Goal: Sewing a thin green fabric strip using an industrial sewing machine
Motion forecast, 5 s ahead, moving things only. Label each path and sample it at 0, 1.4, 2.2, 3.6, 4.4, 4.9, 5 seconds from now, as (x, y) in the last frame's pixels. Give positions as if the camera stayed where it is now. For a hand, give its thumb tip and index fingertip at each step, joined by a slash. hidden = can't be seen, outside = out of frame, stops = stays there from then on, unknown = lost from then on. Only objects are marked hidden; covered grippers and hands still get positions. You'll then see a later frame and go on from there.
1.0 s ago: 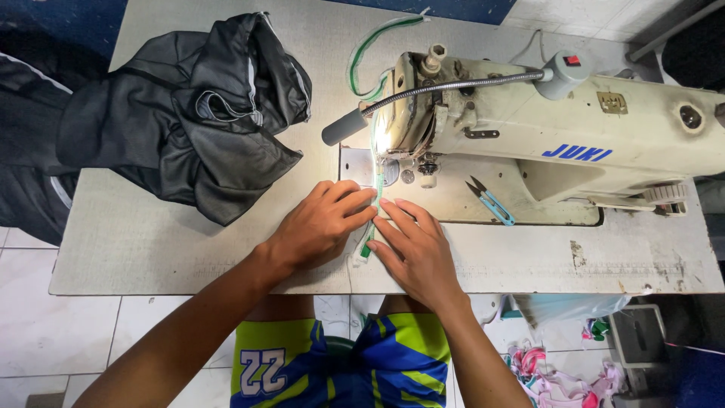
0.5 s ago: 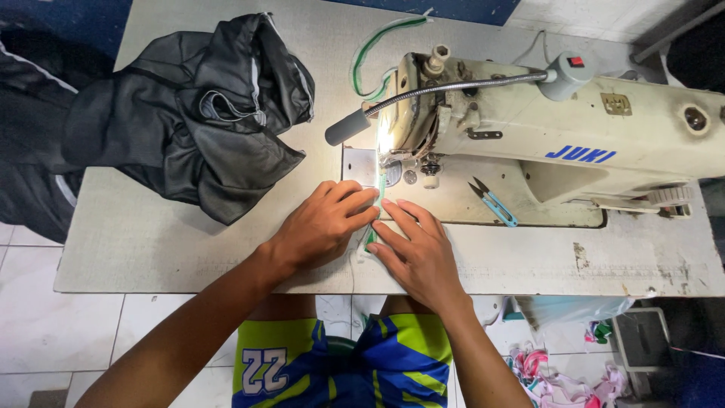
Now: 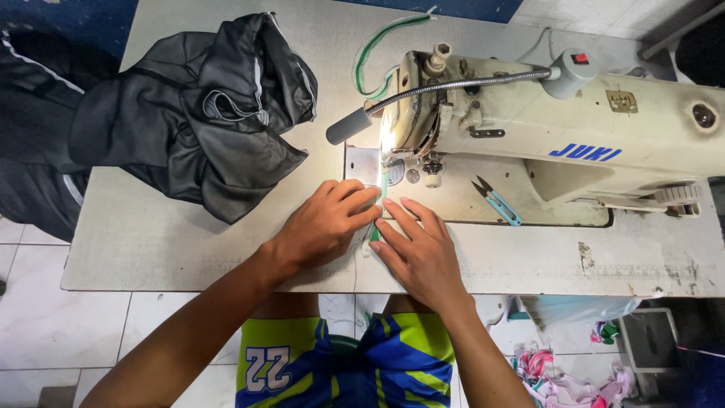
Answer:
thin green fabric strip with white edging: (384, 185) (383, 182) (383, 181) (388, 173) (390, 167) (384, 156) (384, 156)
left hand: (355, 217)/(378, 209) (358, 218)/(380, 209) (357, 216)/(378, 207) (380, 213)/(386, 189) (383, 203)/(387, 180) (378, 191)/(383, 173) (377, 190)/(383, 172)
right hand: (373, 242)/(376, 223) (374, 237)/(381, 216) (374, 237)/(384, 213) stops

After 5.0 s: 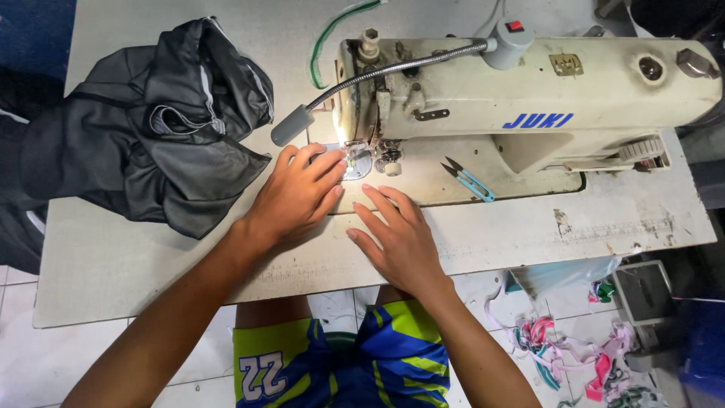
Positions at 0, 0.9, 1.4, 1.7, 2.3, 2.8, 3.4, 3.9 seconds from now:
thin green fabric strip with white edging: (343, 150) (341, 136) (341, 135) (338, 127) (338, 125) (332, 121) stops
left hand: (340, 185)/(345, 166) (338, 183)/(344, 166) (337, 183)/(345, 165) (337, 183)/(345, 164) (337, 184)/(343, 166) (323, 176)/(324, 171) (305, 172)/(309, 165) (303, 173)/(305, 167)
right hand: (350, 230)/(356, 206) (349, 232)/(357, 208) (349, 232)/(356, 209) (350, 232)/(356, 209) (350, 233)/(357, 208) (357, 229)/(361, 222) (371, 230)/(381, 235) (410, 250)/(406, 244)

